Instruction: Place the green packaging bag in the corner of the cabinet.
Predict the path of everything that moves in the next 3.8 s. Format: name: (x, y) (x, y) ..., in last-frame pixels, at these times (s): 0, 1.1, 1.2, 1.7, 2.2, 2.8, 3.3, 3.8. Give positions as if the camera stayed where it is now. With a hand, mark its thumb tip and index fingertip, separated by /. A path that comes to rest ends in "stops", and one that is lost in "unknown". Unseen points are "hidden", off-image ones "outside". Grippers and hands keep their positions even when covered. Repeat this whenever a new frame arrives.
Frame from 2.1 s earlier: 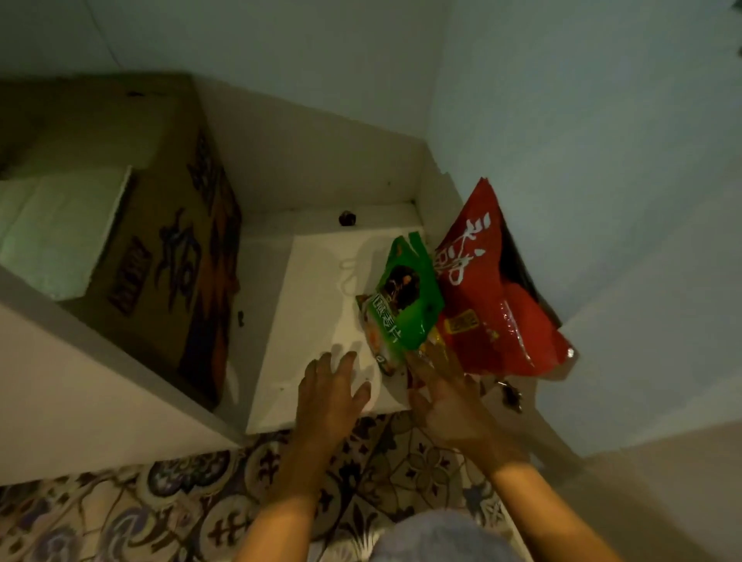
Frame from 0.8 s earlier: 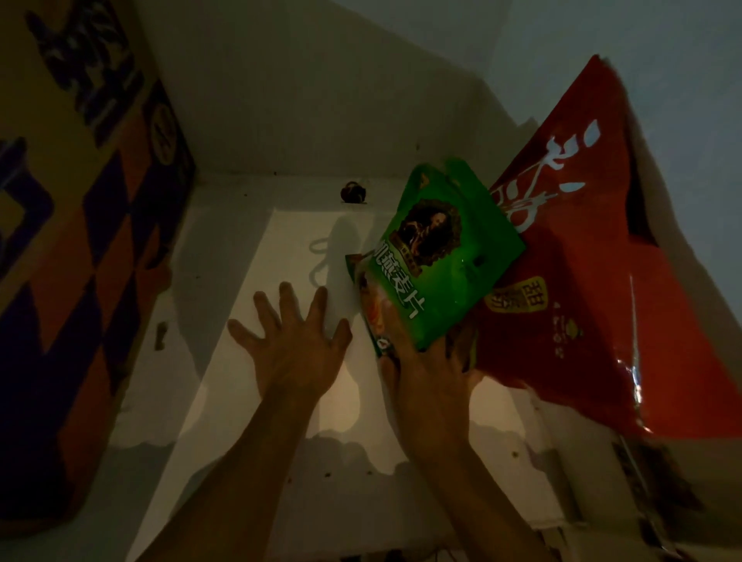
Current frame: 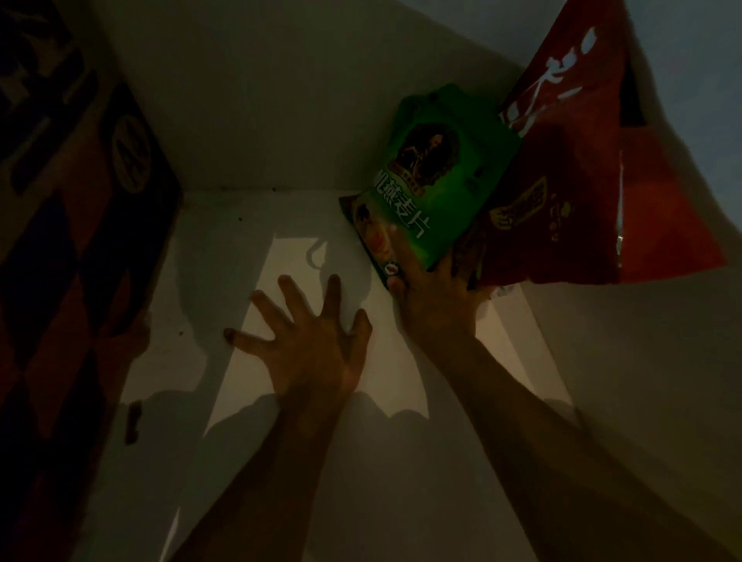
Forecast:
green packaging bag: (427, 185) (426, 189) (421, 186) (417, 159) (413, 171) (411, 182) stops
large red packaging bag: (580, 180) (595, 163) (593, 162) (584, 169) stops
left hand: (368, 312)/(329, 269) (364, 308)/(325, 269) (365, 307)/(324, 269) (366, 308)/(325, 266) (365, 309)/(325, 268) (378, 402)/(342, 345) (396, 541)/(355, 451) unknown
right hand: (393, 267)/(404, 223) (399, 249)/(409, 254) (395, 252)/(403, 266) (416, 236)/(421, 249) (418, 252)/(428, 245) (412, 349)/(423, 313) (488, 499)/(492, 390) unknown

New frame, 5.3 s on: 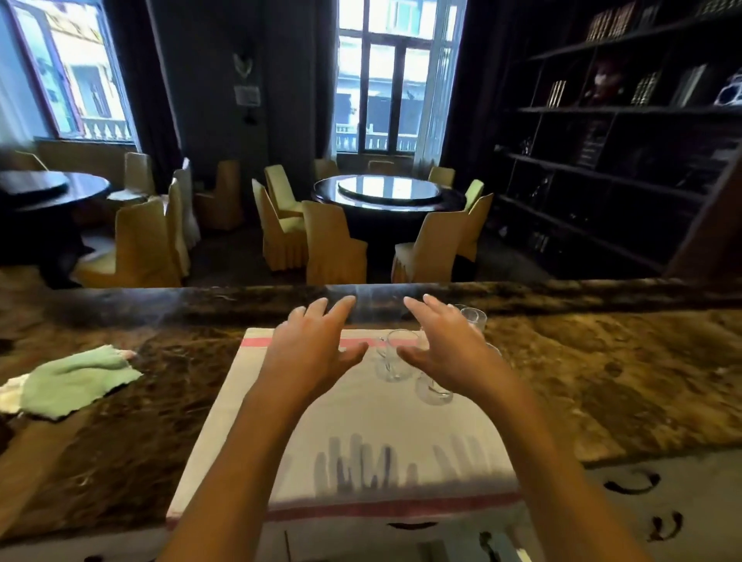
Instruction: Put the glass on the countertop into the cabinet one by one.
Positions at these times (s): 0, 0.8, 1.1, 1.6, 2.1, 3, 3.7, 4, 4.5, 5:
tall clear glass: hidden (433, 336) (433, 336) (439, 332) (444, 328) (367, 260) (276, 302) (270, 320) stops
tall clear glass: hidden (468, 330) (468, 330) (468, 330) (464, 330) (411, 264) (318, 303) (311, 323) (312, 329) (315, 323)
left hand: (370, 340)/(352, 288) (428, 309)/(414, 273) (453, 306)/(439, 277) (455, 338)/(454, 317) (449, 337)/(453, 320) (373, 260)/(375, 241) (286, 300)/(288, 282) (280, 317)/(282, 299) (281, 322)/(282, 303) (312, 285)/(305, 265)
right hand: (392, 343)/(405, 292) (459, 300)/(469, 267) (467, 297)/(473, 268) (461, 330)/(454, 306) (462, 330)/(453, 311) (406, 263)/(398, 244) (312, 303)/(303, 284) (304, 320)/(296, 303) (305, 326)/(295, 307) (329, 302)/(326, 275)

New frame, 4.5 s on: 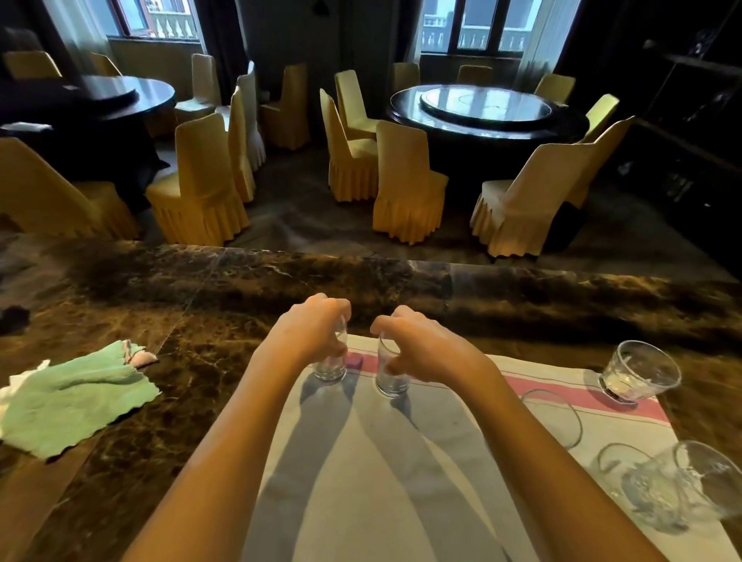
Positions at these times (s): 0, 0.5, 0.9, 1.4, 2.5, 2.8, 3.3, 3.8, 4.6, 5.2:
short faceted glass tumbler: (632, 482) (632, 482) (632, 482) hidden (651, 497) (662, 491) (424, 417) (316, 426) (310, 438) (311, 436)
short faceted glass tumbler: (638, 373) (638, 373) (638, 373) (649, 374) (617, 372) (626, 348) (507, 356) (389, 423) (374, 447) (378, 445)
left hand: (347, 347)/(349, 314) (402, 310)/(392, 265) (555, 349)/(549, 297) (720, 517)/(714, 445) (679, 529)/(668, 450) (692, 525)/(690, 426) (466, 453)/(449, 346) (346, 445)/(334, 368) (334, 454)/(326, 384) (340, 463)/(330, 381)
right hand: (383, 364)/(369, 327) (428, 340)/(425, 284) (584, 346)/(588, 292) (689, 399)/(691, 345) (626, 386)/(615, 344) (636, 365)/(623, 314) (512, 387)/(494, 308) (371, 455)/(360, 372) (353, 479)/(351, 403) (352, 484)/(359, 388)

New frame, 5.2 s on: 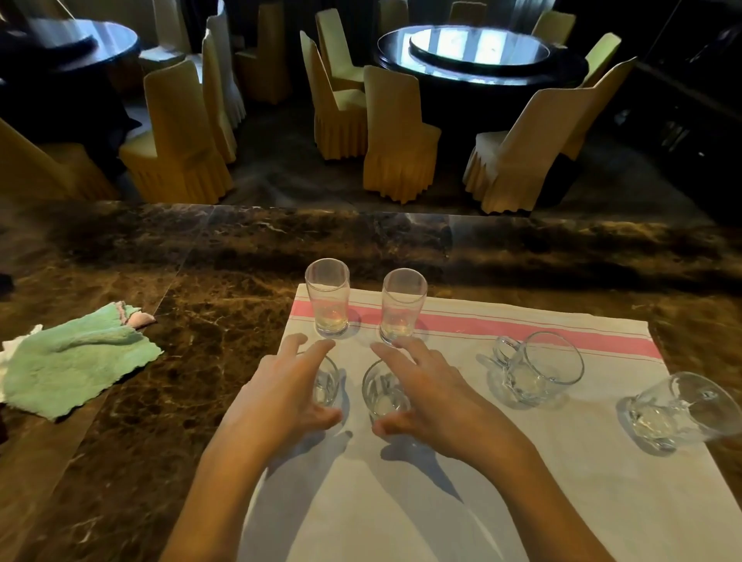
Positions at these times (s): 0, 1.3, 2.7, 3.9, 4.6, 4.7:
clear glass mug with handle: (540, 367) (550, 364) (557, 378) (535, 380) (346, 493) (324, 507)
clear glass mug with handle: (681, 411) (681, 410) (602, 389) (590, 382) (444, 480) (426, 492)
left hand: (351, 408)/(336, 332) (604, 389)/(566, 333) (590, 411)/(577, 349) (580, 423)/(563, 336) outside/(372, 441) outside/(349, 455)
right hand: (365, 425)/(366, 337) (708, 406)/(719, 354) (625, 417)/(617, 352) (606, 419)/(607, 334) (415, 561)/(428, 437) outside/(405, 450)

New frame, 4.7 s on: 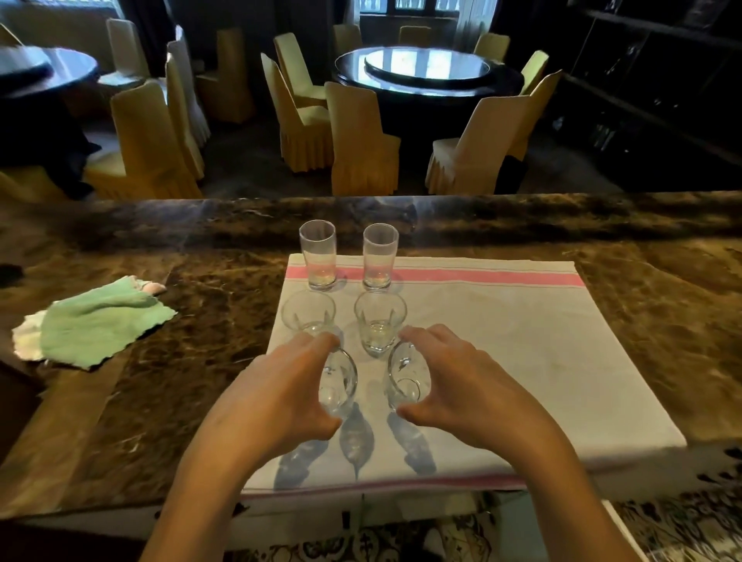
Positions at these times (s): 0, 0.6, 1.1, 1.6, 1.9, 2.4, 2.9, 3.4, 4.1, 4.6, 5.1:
tall clear glass: (319, 254) (319, 254) (319, 254) (319, 254) (319, 254) (319, 254) (319, 254) (320, 257) (320, 260) (316, 258) (312, 237)
tall clear glass: (379, 256) (379, 256) (379, 256) (379, 256) (379, 256) (379, 256) (379, 256) (376, 259) (375, 266) (376, 252) (384, 228)
clear glass mug with handle: (334, 381) (311, 407) (311, 408) (312, 406) (311, 406) (296, 411) stops
clear glass mug with handle: (409, 375) (381, 407) stops
left hand: (349, 415)/(350, 332) (322, 436)/(320, 358) (322, 435)/(320, 357) (322, 436)/(323, 358) (323, 437)/(324, 354) (326, 382)/(319, 304) (334, 247)/(325, 193) (337, 249)/(333, 209) (331, 261)/(335, 232) (328, 255)/(331, 228) (324, 232)/(330, 193)
right hand: (386, 406)/(390, 323) (362, 435)/(367, 359) (366, 433)/(365, 357) (362, 432)/(366, 355) (361, 438)/(367, 352) (362, 379)/(374, 300) (360, 241)/(367, 182) (358, 247)/(357, 208) (365, 263)/(359, 238) (366, 248)/(361, 222) (370, 228)/(364, 191)

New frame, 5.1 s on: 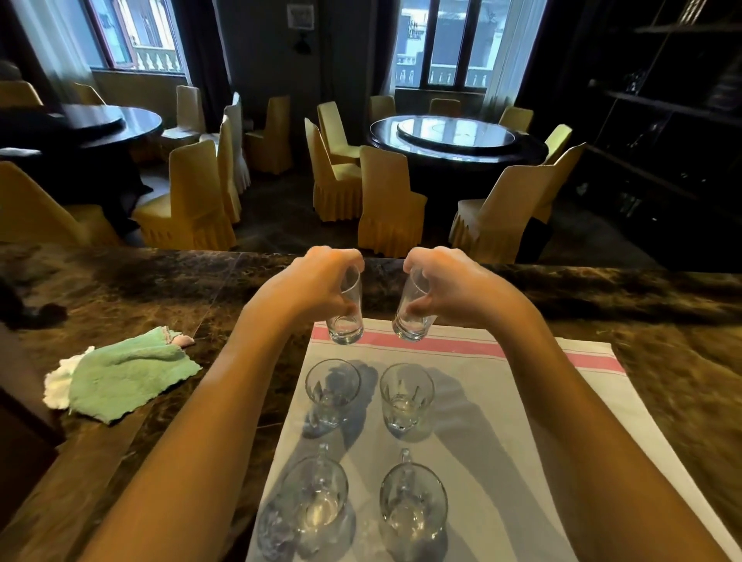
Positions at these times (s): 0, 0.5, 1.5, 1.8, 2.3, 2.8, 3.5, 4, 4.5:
tall clear glass: (344, 308) (353, 368) outside outside outside outside (404, 534) (396, 512) (391, 504)
tall clear glass: (416, 305) (456, 371) outside outside outside outside (429, 531) (423, 512) (415, 503)
left hand: (357, 306)/(366, 268) (372, 368)/(388, 313) outside outside outside outside (409, 531)/(409, 510) (400, 512)/(397, 495) (395, 503)/(394, 485)
right hand: (404, 306)/(400, 269) (443, 376)/(435, 318) outside outside outside outside (423, 531)/(425, 507) (419, 513)/(421, 492) (411, 502)/(410, 481)

